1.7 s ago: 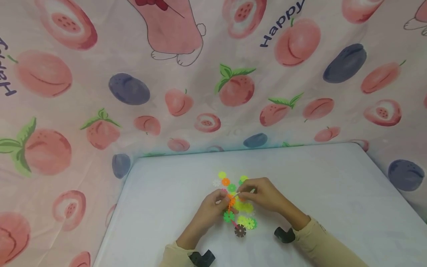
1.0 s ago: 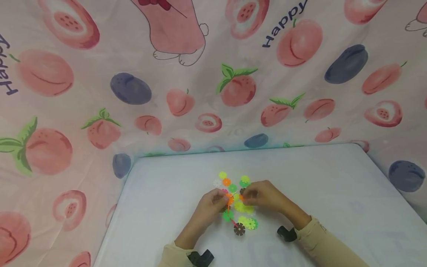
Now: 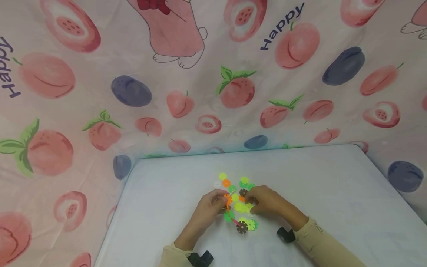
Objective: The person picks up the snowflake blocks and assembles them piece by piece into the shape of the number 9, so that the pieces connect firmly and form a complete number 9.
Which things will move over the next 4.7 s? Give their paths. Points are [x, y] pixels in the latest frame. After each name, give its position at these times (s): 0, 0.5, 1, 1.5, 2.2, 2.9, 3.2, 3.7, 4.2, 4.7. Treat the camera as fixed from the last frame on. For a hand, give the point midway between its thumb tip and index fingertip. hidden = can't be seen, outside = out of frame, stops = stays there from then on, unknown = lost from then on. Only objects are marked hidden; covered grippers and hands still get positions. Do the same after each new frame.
white snowflake block: [233, 194] [233, 194] [235, 196] hidden hidden hidden hidden hidden [229, 195] [226, 199]
yellow snowflake block: [248, 208] [245, 197] [244, 191] [241, 192] [240, 193] [240, 193] [239, 193] [237, 191] [231, 188] [227, 190]
right hand: [249, 207] [247, 195] [244, 191] [242, 191] [242, 192] [242, 192] [241, 192] [241, 190] [246, 192] [249, 204]

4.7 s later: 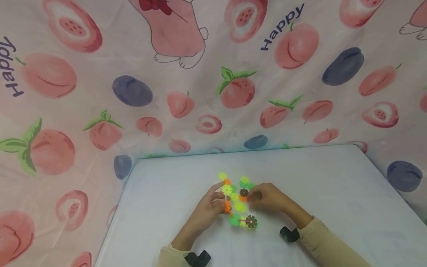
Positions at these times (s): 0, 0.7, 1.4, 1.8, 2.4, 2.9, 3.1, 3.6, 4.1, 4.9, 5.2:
white snowflake block: [252, 212] [251, 210] [246, 197] [245, 192] [240, 191] [238, 192] [239, 192] [239, 193] [239, 193] hidden hidden
right hand: [249, 204] [252, 207] [247, 196] [245, 191] [242, 192] [241, 193] [241, 194] [241, 195] [240, 193] [252, 221] [253, 223]

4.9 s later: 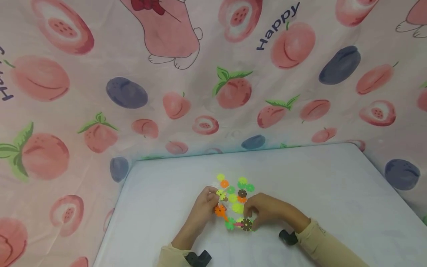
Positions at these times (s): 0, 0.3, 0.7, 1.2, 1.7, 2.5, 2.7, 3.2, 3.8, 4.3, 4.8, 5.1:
multicolored snowflake block chain: [221, 211] [222, 212] [221, 213] [222, 214] [223, 216] [224, 217] [225, 217] [229, 221] stops
white snowflake block: [220, 202] [220, 203] [220, 204] [222, 205] [224, 208] [226, 208] [227, 208] [229, 212] [227, 211] [222, 211] stops
yellow snowflake block: [222, 195] [222, 194] [222, 196] [224, 198] [228, 200] [230, 200] [230, 200] [231, 203] [229, 203] [222, 203] stops
yellow snowflake block: [249, 224] [249, 223] [246, 213] [244, 196] [241, 193] [240, 194] [240, 194] [239, 195] [235, 192] [228, 190] [225, 188] [224, 189]
left hand: [220, 193] [221, 194] [221, 195] [223, 197] [226, 198] [228, 198] [229, 199] [231, 201] [227, 200] [223, 199] stops
right hand: [250, 222] [251, 224] [250, 211] [247, 196] [243, 191] [243, 193] [244, 193] [242, 193] [245, 194] [247, 207] [249, 213] [250, 210]

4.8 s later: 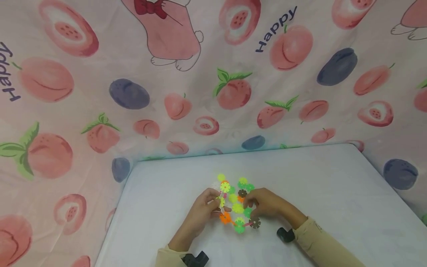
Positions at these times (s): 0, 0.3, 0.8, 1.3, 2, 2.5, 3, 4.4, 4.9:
multicolored snowflake block chain: [225, 218] [227, 219] [229, 221] [228, 225] [228, 226] [228, 225] [229, 225] [233, 226] [235, 224]
white snowflake block: [222, 210] [223, 211] [226, 214] [225, 217] stops
yellow snowflake block: [222, 202] [222, 204] [224, 206] [225, 208] [226, 209] [226, 208] [226, 208] [222, 213] [222, 212]
white snowflake block: [223, 194] [223, 195] [226, 198] [227, 201] [228, 203] [229, 202] [229, 202] hidden hidden
yellow snowflake block: [225, 187] [225, 188] [228, 191] [230, 194] [231, 195] [233, 195] [232, 194] [222, 197] [221, 196]
green snowflake block: [248, 212] [249, 210] [248, 197] [240, 189] [237, 191] [238, 192] [238, 192] [224, 192] hidden
right hand: [249, 212] [250, 209] [249, 198] [244, 192] [242, 195] [243, 195] [242, 195] [250, 182] [251, 187]

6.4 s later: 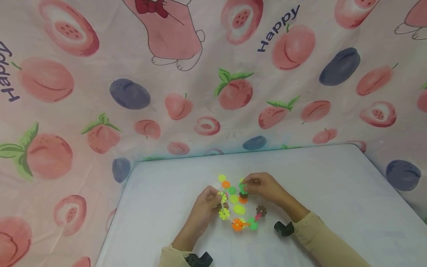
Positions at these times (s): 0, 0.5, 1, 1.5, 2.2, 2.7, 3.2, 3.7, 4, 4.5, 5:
yellow snowflake block: [224, 214] [223, 216] [224, 216] [223, 217] [224, 216] [224, 217] [227, 219] [230, 220] stops
yellow snowflake block: [223, 197] [224, 198] [227, 200] [227, 200] [228, 200] [225, 200] [224, 203] [225, 205] stops
green snowflake block: [243, 188] [237, 187] [234, 189] [233, 191] [234, 191] [234, 191] [229, 189] [229, 191] stops
brown snowflake block: [244, 195] [244, 195] [244, 195] [244, 195] [244, 195] [244, 195] [244, 195] [244, 195] [245, 194] [245, 186] [240, 187]
right hand: [243, 187] [241, 185] [239, 187] [238, 190] [239, 189] [240, 188] [246, 189] [244, 196] [247, 195] [246, 188] [242, 188]

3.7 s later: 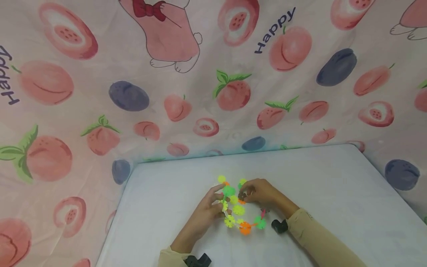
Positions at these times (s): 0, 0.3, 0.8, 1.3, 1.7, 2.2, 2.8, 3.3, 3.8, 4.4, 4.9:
multicolored snowflake block chain: [238, 225] [238, 226] [238, 226] [238, 227] [237, 227] [238, 226] [229, 229] [227, 231] [227, 229] [228, 226] [232, 223]
yellow snowflake block: [230, 221] [231, 221] [230, 223] [230, 223] [230, 223] [231, 223] [223, 224] [222, 226] [221, 224] [222, 223] [228, 223]
yellow snowflake block: [224, 205] [225, 206] [225, 207] [225, 208] [225, 208] [226, 207] [221, 210] [220, 211] stops
green snowflake block: [225, 198] [225, 199] [226, 199] [226, 200] [226, 201] [227, 200] [224, 202] [222, 202] [220, 202] stops
green snowflake block: [228, 191] [227, 192] [228, 193] [230, 193] [229, 193] [229, 192] [228, 195] [228, 195] [224, 194] [217, 194] [218, 194]
brown snowflake block: [243, 195] [244, 194] [244, 187] [239, 188] [237, 190] [236, 189] [233, 192] [231, 193] [229, 191] [222, 190] [221, 188]
right hand: [243, 197] [246, 195] [245, 189] [241, 189] [240, 191] [239, 191] [237, 195] [235, 196] [235, 191] [244, 194] [245, 198]

